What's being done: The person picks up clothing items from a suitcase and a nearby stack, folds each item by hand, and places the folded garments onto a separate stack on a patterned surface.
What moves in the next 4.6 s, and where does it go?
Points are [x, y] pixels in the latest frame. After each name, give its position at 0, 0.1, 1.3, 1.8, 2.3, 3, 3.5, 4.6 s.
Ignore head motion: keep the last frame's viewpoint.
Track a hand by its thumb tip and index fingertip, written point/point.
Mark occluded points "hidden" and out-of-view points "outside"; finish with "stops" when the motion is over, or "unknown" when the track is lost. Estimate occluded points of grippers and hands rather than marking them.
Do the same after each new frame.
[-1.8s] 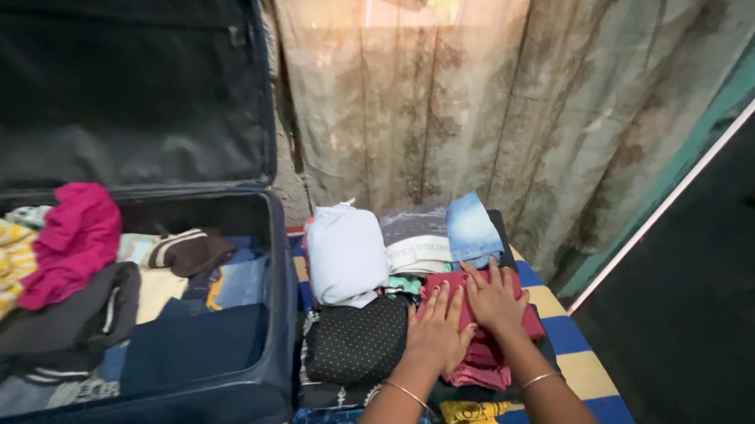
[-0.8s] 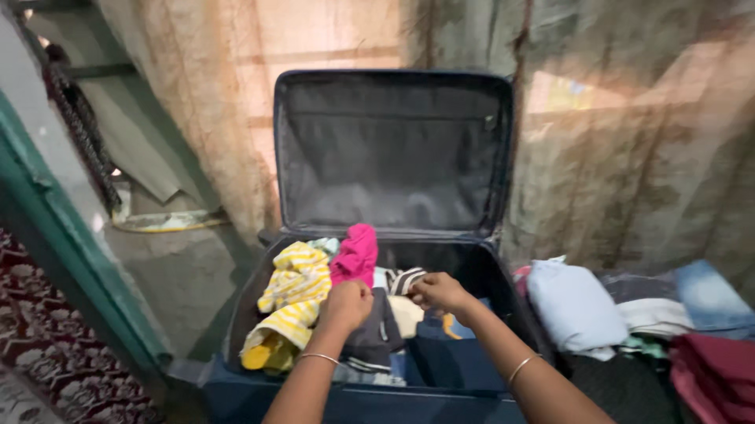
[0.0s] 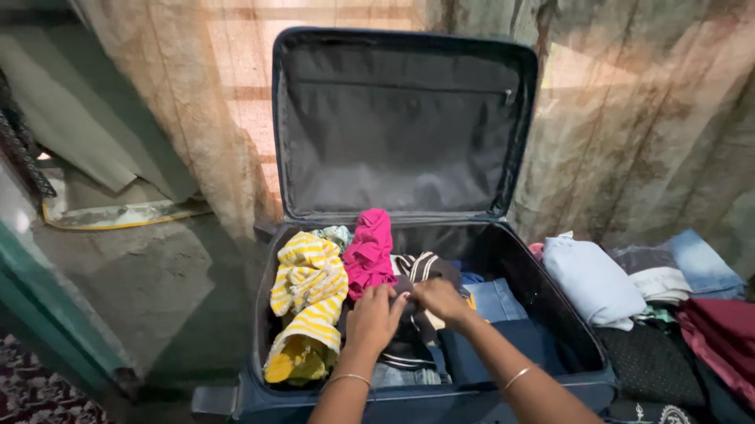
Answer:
dark grey shirt with white trim: [403, 324] [407, 320] [479, 249] [500, 290] [573, 264] [724, 233] [616, 302] [558, 277]
left hand: [405, 301]/[391, 298] [408, 301]/[388, 287] [441, 150]/[428, 160] [430, 209]/[436, 216] [513, 222]/[455, 212] [601, 258]/[595, 246] [578, 152]/[578, 165] [523, 210]/[508, 177]
right hand: [411, 293]/[415, 305] [413, 275]/[412, 284] [517, 191]/[511, 211] [500, 185]/[507, 197] [597, 156]/[598, 154] outside [592, 261]/[584, 186] [560, 124]/[554, 135]

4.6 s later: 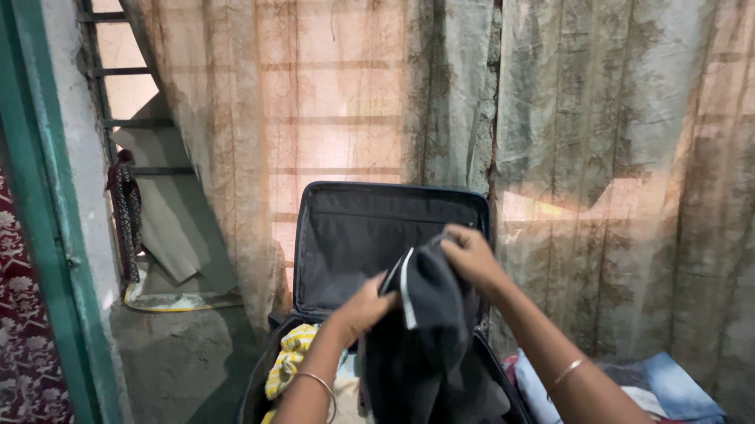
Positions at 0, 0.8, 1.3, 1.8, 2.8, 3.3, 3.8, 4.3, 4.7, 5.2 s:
dark grey shirt with white trim: [422, 336] [455, 381] [453, 383] [464, 390] [448, 389] [452, 388] [447, 371] [484, 337] [438, 319] [442, 378]
left hand: [412, 294]/[414, 277] [421, 288]/[426, 304] [424, 293]/[429, 311] [396, 300]/[409, 306] [394, 351]/[398, 363] [416, 326]/[429, 347] [395, 299]/[409, 307] [410, 313]/[413, 319] [393, 234]/[368, 234] [424, 319]/[424, 302]
right hand: [441, 244]/[439, 251] [494, 307]/[496, 305] [467, 298]/[461, 305] [503, 330]/[504, 345] [504, 330]/[493, 320] [484, 310]/[474, 317] [487, 327]/[484, 327] [526, 250]/[538, 235] [498, 250]/[517, 245] [443, 343]/[448, 310]

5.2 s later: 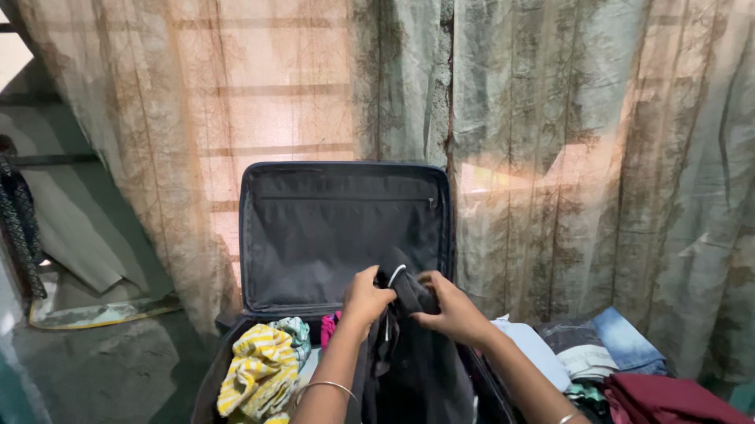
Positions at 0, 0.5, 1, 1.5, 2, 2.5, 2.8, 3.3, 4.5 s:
dark grey shirt with white trim: [415, 353] [408, 371] [411, 375] [401, 384] [404, 356] [417, 364] [418, 333] [413, 358] [352, 301]
left hand: [393, 295]/[391, 277] [395, 296]/[387, 291] [376, 339]/[376, 316] [386, 293]/[390, 306] [360, 274]/[363, 273] [375, 276]/[379, 276] [355, 267]/[340, 284] [410, 305]/[396, 285] [287, 248]/[279, 247]
right hand: [414, 318]/[417, 284] [410, 318]/[422, 282] [448, 276]/[438, 289] [392, 331]/[380, 315] [445, 316]/[427, 299] [436, 331]/[439, 319] [451, 251]/[447, 243] [425, 314]/[425, 286] [443, 314]/[427, 293]

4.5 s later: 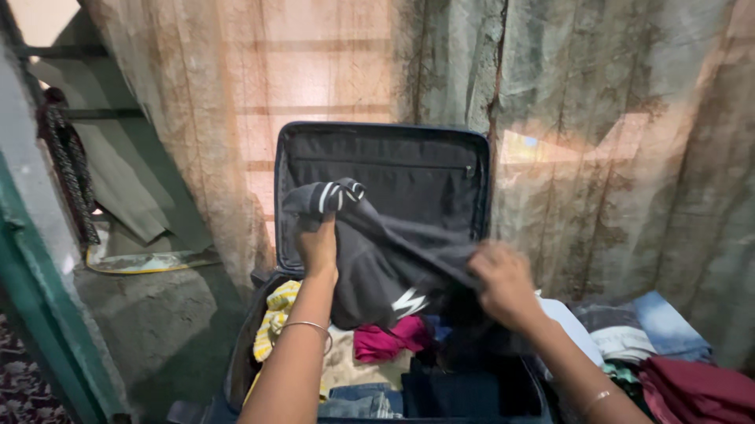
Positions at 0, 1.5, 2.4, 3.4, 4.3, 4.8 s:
dark grey shirt with white trim: [395, 265] [351, 323] [423, 346] [393, 291] [436, 334] [433, 352]
left hand: [334, 207]/[325, 205] [315, 227]/[307, 231] [422, 296]/[417, 284] [358, 241]/[348, 233] [417, 292]/[408, 281] [380, 324]/[373, 296]
right hand: [489, 286]/[474, 264] [398, 346]/[396, 338] [437, 285]/[434, 274] [493, 297]/[499, 285] [472, 329]/[471, 272] [440, 264]/[434, 251]

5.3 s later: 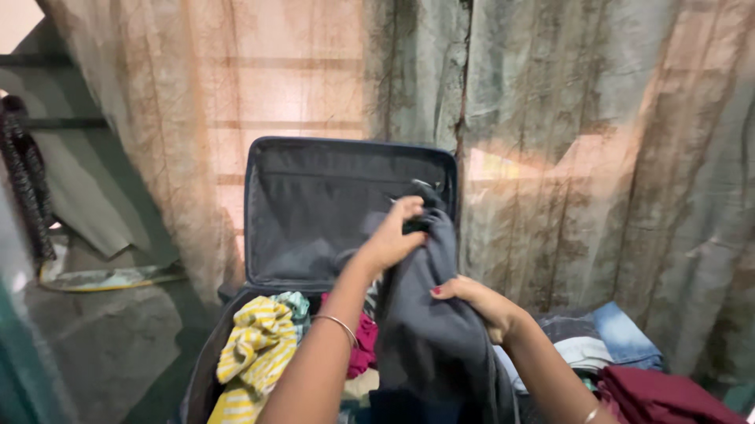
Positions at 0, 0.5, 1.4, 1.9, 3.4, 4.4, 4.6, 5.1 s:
dark grey shirt with white trim: [431, 324] [475, 310] [431, 274] [434, 279] [432, 266] [418, 310] [418, 305] [414, 298]
left hand: [419, 235]/[419, 200] [419, 266]/[434, 287] [398, 159]/[384, 148] [364, 189]/[358, 172] [375, 183]/[361, 190] [364, 188]/[370, 196] [368, 184]/[373, 193] [363, 188]/[358, 202]
right hand: [434, 292]/[427, 293] [480, 248]/[467, 256] [505, 186]/[502, 187] [484, 192]/[482, 179] [500, 199]/[510, 191] [422, 209]/[409, 220] [408, 217]/[418, 198] [425, 249]/[416, 236]

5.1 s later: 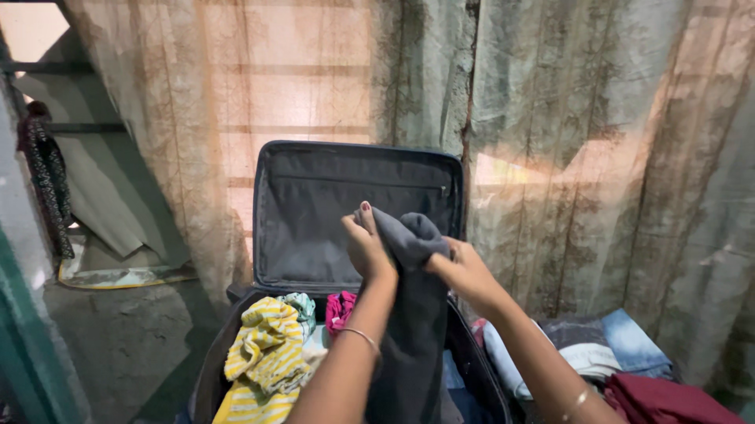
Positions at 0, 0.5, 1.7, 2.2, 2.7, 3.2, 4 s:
dark grey shirt with white trim: [415, 318] [439, 310] [418, 300] [418, 276] [421, 300] [391, 296] [396, 288]
left hand: [365, 205]/[360, 219] [408, 264]/[422, 276] [393, 271]/[387, 278] [401, 261]/[375, 272] [375, 240]/[380, 253] [344, 232]/[348, 252] [365, 231]/[369, 253]
right hand: [426, 268]/[417, 255] [458, 219]/[441, 226] [443, 285]/[447, 250] [444, 283]/[446, 261] [435, 261]/[458, 230] [437, 269]/[422, 247] [405, 276]/[397, 279]

